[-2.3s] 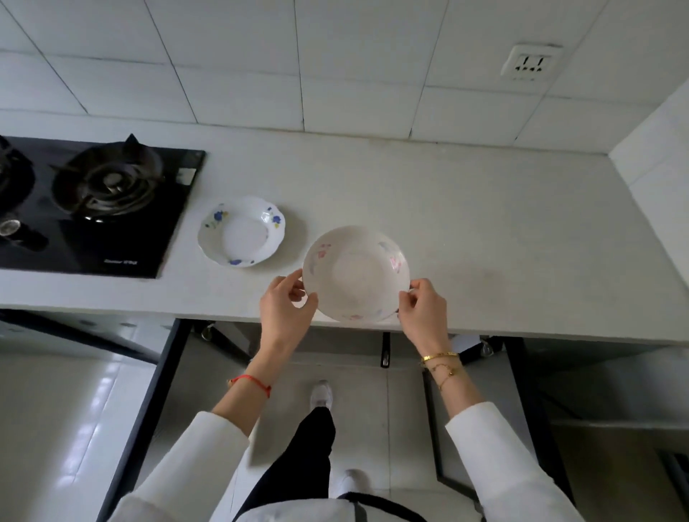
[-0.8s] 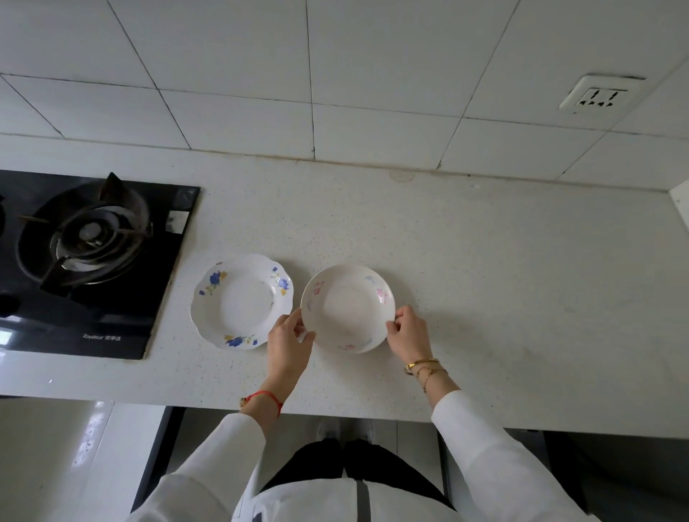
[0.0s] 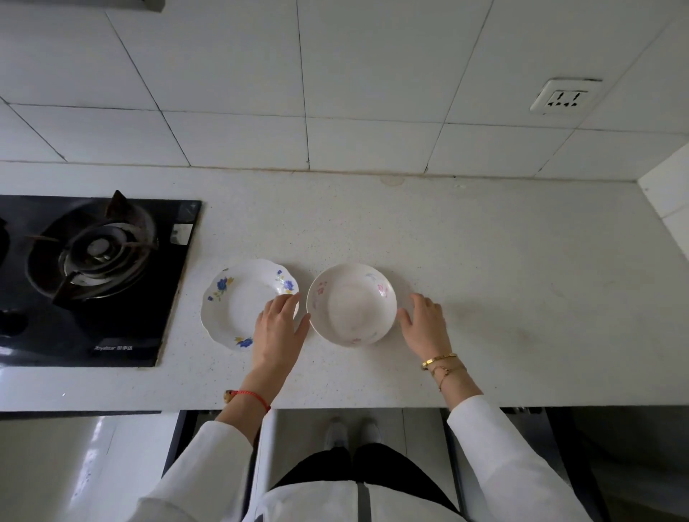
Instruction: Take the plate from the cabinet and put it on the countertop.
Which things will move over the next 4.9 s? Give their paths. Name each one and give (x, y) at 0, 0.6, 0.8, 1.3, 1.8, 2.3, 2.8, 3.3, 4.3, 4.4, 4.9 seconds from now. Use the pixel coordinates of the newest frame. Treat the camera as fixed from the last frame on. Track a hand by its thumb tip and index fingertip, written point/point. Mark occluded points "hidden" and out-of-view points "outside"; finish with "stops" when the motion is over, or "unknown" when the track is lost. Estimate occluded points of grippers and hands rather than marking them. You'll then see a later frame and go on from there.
white plate with red and orange pattern: hidden hidden hidden hidden (426, 364) (426, 364) (426, 364) (426, 364) (420, 343) stops
left hand: (307, 315)/(297, 294) (326, 361)/(320, 336) (352, 406)/(344, 378) outside outside/(410, 505) (396, 454)/(392, 435) (378, 406)/(376, 395) (380, 394)/(380, 381) (398, 341)/(391, 337) stops
right hand: (402, 309)/(412, 296) (441, 353)/(446, 328) (480, 403)/(484, 373) outside/(558, 499) (528, 521)/(526, 487) (463, 442)/(464, 424) (434, 401)/(438, 388) (434, 386)/(439, 374) (443, 347)/(448, 343) stops

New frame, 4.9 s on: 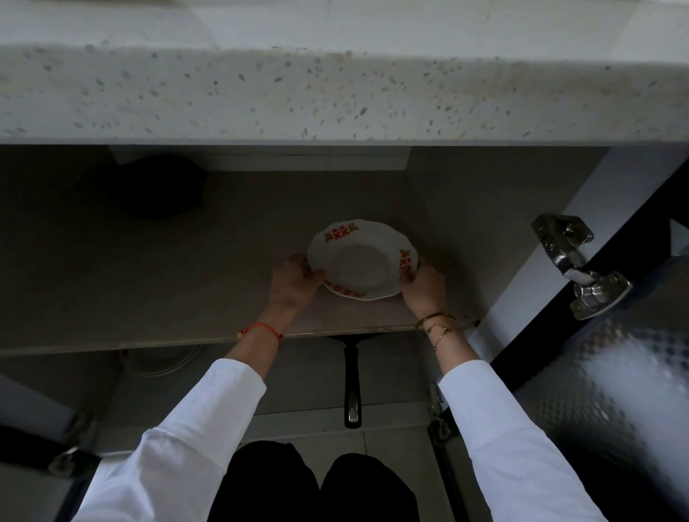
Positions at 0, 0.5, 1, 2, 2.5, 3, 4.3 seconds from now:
white plate with red and orange pattern: (362, 259) (360, 266) (357, 269) (323, 333) (312, 392) (296, 384) hidden
left hand: (321, 271)/(313, 261) (316, 277)/(308, 267) (314, 282)/(304, 274) (264, 357)/(256, 334) (238, 426)/(218, 389) (224, 431)/(201, 381) unknown
right hand: (403, 266)/(409, 264) (400, 276)/(406, 268) (392, 279)/(406, 266) (380, 337)/(389, 315) (383, 386)/(386, 358) (368, 379)/(372, 352) unknown

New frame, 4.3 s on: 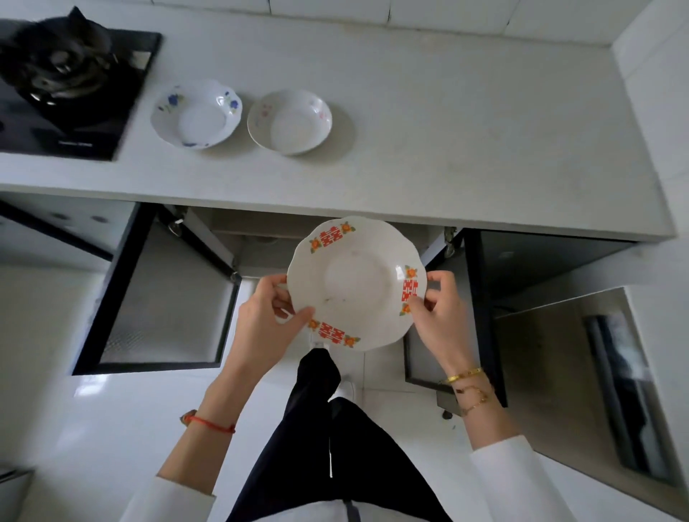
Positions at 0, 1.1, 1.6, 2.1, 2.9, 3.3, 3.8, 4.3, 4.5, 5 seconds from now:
white plate with red and orange pattern: (357, 283) (389, 122) (387, 119) (392, 123) stops
left hand: (311, 311)/(294, 283) (351, 141)/(341, 118) (359, 129)/(350, 114) (367, 134)/(360, 116) (364, 138)/(358, 120) (360, 139)/(356, 121) stops
right hand: (406, 296)/(419, 279) (436, 134)/(441, 124) (430, 131)/(433, 123) (431, 135)/(433, 126) (426, 140)/(431, 130) (424, 141)/(430, 131) (422, 141)/(429, 135) (428, 134)/(425, 126) stops

